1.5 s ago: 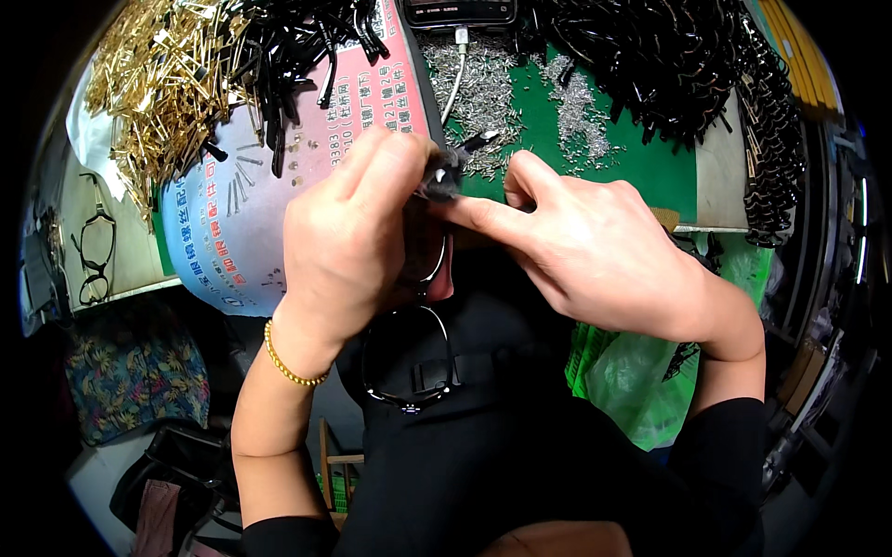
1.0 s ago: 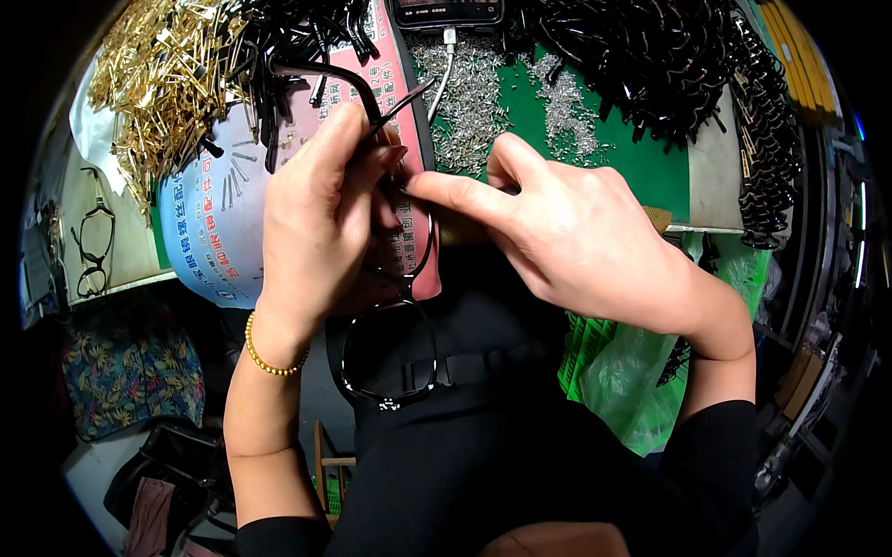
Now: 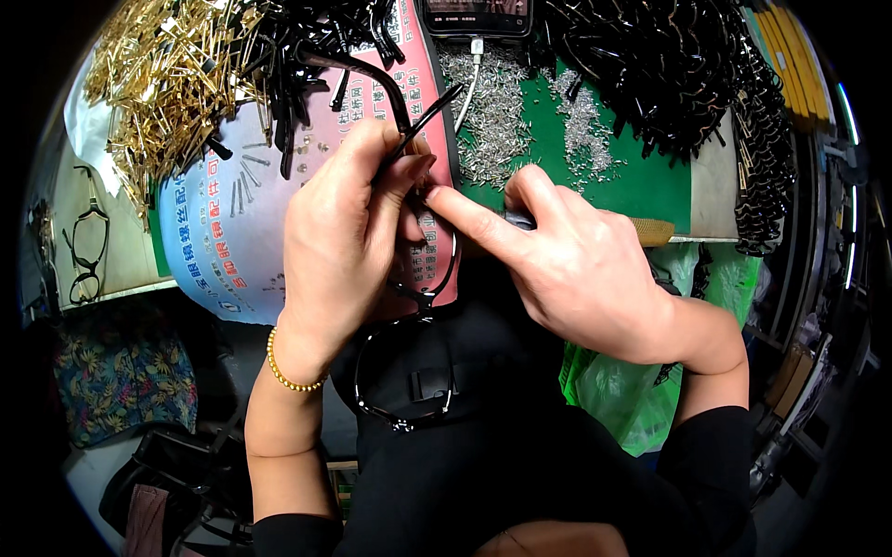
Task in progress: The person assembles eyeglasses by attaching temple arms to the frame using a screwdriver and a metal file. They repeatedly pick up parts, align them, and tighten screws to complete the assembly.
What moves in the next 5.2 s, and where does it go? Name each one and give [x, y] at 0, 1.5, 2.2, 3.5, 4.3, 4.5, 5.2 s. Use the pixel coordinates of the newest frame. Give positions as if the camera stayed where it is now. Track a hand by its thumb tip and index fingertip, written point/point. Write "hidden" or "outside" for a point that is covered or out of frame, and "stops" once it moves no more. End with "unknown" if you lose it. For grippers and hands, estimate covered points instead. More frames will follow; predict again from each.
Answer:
black eyeglass frame: [417, 309] [389, 166] [389, 166] [379, 136] [385, 134] stops
black electric screwdriver: [521, 219] hidden [588, 200] [632, 242] [636, 219] [635, 229] [609, 223]
black and gold temple arm: [379, 77] outside outside [224, 15] [237, 1] [232, 2] [249, 14]
black and gold temple arm: [429, 116] hidden hidden [324, 365] [325, 336] [333, 338] [304, 300]
left hand: [414, 168]/[412, 154] [255, 62]/[252, 13] [278, 273]/[275, 263] [371, 261]/[378, 248] [369, 253]/[375, 250] [371, 257]/[376, 251] [372, 240]/[366, 234]
right hand: [525, 243]/[445, 199] [592, 222]/[565, 177] [590, 222]/[529, 171] [504, 269]/[432, 235] [479, 259]/[453, 225] [480, 264]/[455, 227] [466, 242]/[447, 205]

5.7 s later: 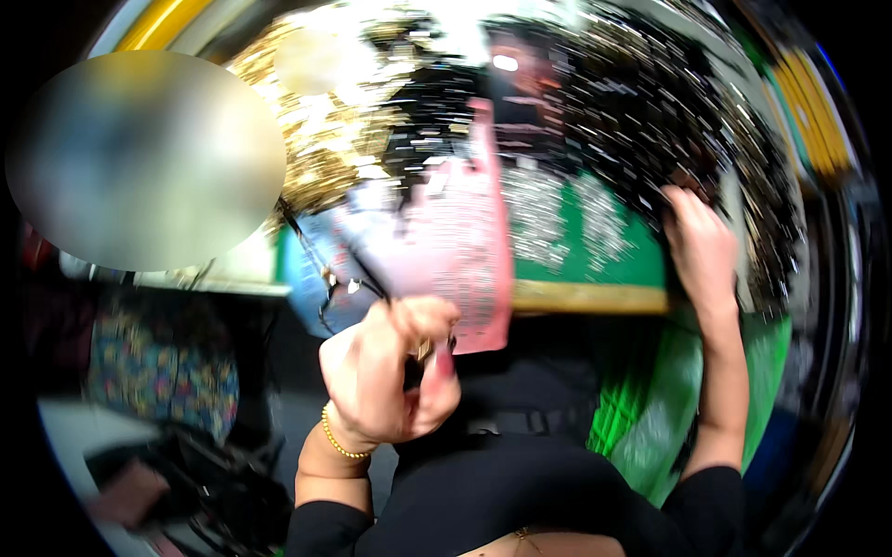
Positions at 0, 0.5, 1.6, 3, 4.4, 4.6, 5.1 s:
black eyeglass frame: [337, 290] [173, 257] [194, 238] stops
black electric screwdriver: hidden hidden [638, 324] [642, 312] [623, 354] [625, 355] [577, 285]
black and gold temple arm: hidden hidden [554, 315] [535, 334] [549, 232] [557, 247] [270, 213]
left hand: [428, 325]/[432, 315] [219, 203]/[207, 199] [538, 327]/[543, 298] [514, 342]/[533, 329] [521, 289]/[527, 267] [526, 295]/[534, 268] [313, 235]/[311, 216]
right hand: [679, 218]/[672, 195] [694, 218]/[691, 202] [600, 328]/[589, 310] [622, 329]/[628, 295] [579, 307]/[556, 273] [575, 320]/[565, 280] [437, 192]/[449, 171]

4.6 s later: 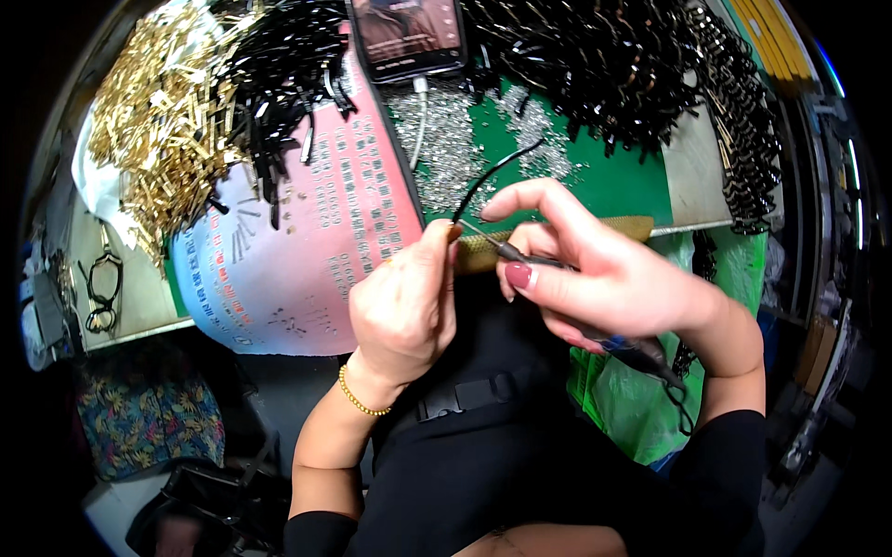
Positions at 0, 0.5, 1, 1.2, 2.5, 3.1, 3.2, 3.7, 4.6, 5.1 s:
black electric screwdriver: [592, 317] [508, 235] [409, 152] [504, 217] [624, 251] [625, 265] [609, 272] [648, 291] [754, 353] hidden
black and gold temple arm: [477, 181] [137, 249] [194, 79] [209, 95] [502, 368] [521, 384] [525, 357] [477, 133] [445, 184] [459, 193]
black and gold temple arm: hidden hidden [345, 169] [438, 215] [582, 250] [586, 265] [581, 261] [471, 167] [457, 248] [465, 254]
left hand: [448, 249]/[450, 216] [183, 255]/[179, 232] [197, 101]/[181, 110] [227, 113]/[193, 121] [505, 300]/[509, 283] [517, 308]/[528, 294] [513, 304]/[522, 290] [472, 200]/[482, 179] [430, 264]/[444, 224] [431, 258]/[451, 224]
right hand: [515, 282]/[494, 223] [308, 150]/[316, 120] [396, 184]/[403, 151] [460, 244]/[484, 218] [564, 257]/[577, 242] [569, 271]/[579, 254] [559, 277]/[573, 251] [589, 236]/[561, 200] [785, 441]/[830, 379] unknown

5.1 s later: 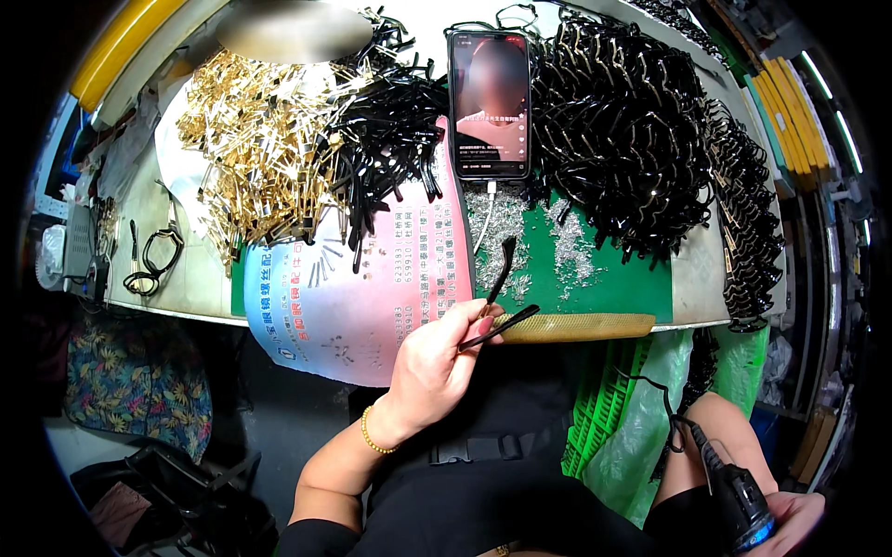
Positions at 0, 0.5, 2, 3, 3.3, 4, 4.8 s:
black electric screwdriver: hidden hidden [580, 375] [712, 86] [747, 86] [548, 328] [573, 308]
black and gold temple arm: [502, 278] [492, 278] [496, 262] [330, 210] [343, 212] [437, 198] [345, 180]
black and gold temple arm: [498, 327] [491, 329] [490, 310] [362, 229] [363, 259] [430, 240] [444, 249]
left hand: [471, 326]/[491, 302] [471, 335]/[483, 306] [465, 326]/[479, 288] [362, 264]/[372, 245] [368, 266]/[378, 244] [401, 270]/[413, 242] [394, 233]/[396, 207]

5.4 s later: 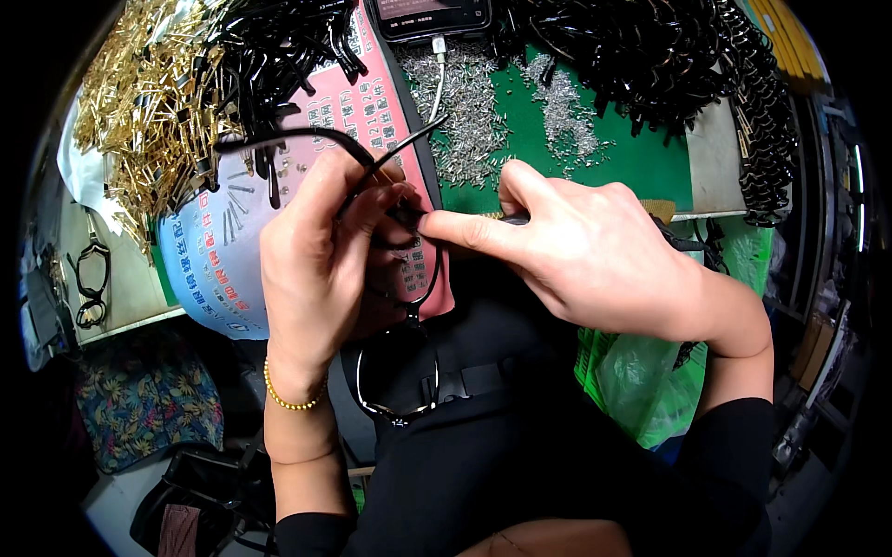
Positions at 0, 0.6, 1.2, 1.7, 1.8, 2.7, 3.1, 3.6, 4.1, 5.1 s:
black eyeglass frame: [408, 317] [378, 281] [360, 258] [395, 317] [398, 321] [405, 321] [409, 319] [369, 180] [369, 180] [357, 151]
black electric screwdriver: [519, 219] hidden hidden hidden [513, 206] [503, 212] [624, 211] hidden hidden hidden
black and gold temple arm: [321, 134] [288, 144] [266, 153] [310, 100] [317, 103] [339, 107] [345, 102] [236, 26] [236, 26] outside
black and gold temple arm: [397, 149] hidden hidden [374, 127] [371, 128] [395, 132] [400, 131] [296, 174] [214, 223] [288, 360]
left hand: [377, 195]/[387, 183] [366, 191]/[373, 176] [346, 167]/[345, 139] [363, 180]/[369, 145] [368, 178]/[375, 148] [379, 190]/[377, 176] [376, 189]/[381, 165] [219, 114]/[213, 70] [265, 239]/[263, 222] [387, 288]/[356, 283]
right hand: [529, 247]/[439, 221] [468, 253]/[438, 226] [465, 246]/[404, 212] [512, 241]/[429, 196] [511, 235]/[426, 202] [492, 226]/[436, 205] [479, 224]/[445, 184] [573, 221]/[523, 178] [569, 217]/[505, 165] [498, 273]/[420, 237]

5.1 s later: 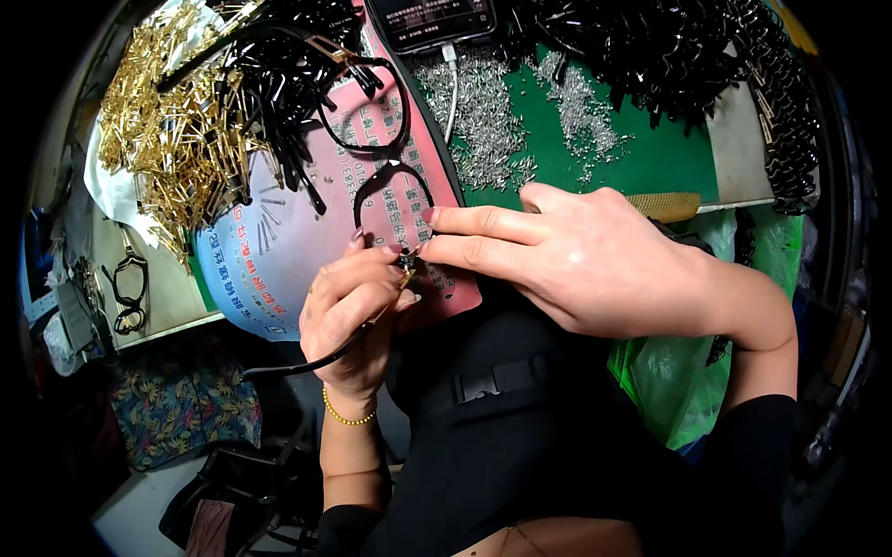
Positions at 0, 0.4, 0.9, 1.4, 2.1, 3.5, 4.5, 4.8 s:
black eyeglass frame: [386, 160] [384, 164] [379, 164] [382, 164] [389, 166] [128, 298] stops
black electric screwdriver: hidden [660, 231] [660, 230] [655, 220] [641, 222] [588, 212] [678, 123] [693, 213]
black and gold temple arm: [258, 29] [223, 59] [232, 51] [233, 48] [286, 79] hidden hidden hidden
black and gold temple arm: [328, 359] [351, 376] [346, 361] [339, 335] [359, 357] hidden hidden hidden
gold metal temple piece: hidden hidden hidden hidden hidden hidden [376, 203] [531, 252]
left hand: [421, 290]/[391, 286] [407, 281]/[400, 276] [402, 278]/[395, 270] [410, 278]/[394, 267] [412, 273]/[396, 276] [146, 189]/[145, 189] [387, 240]/[392, 199] [512, 275]/[523, 243]
right hand: [528, 272]/[451, 240] [518, 270]/[441, 253] [510, 271]/[441, 251] [505, 272]/[440, 250] [489, 261]/[445, 237] [546, 230]/[538, 223] [670, 131]/[676, 111] [635, 215]/[639, 192]

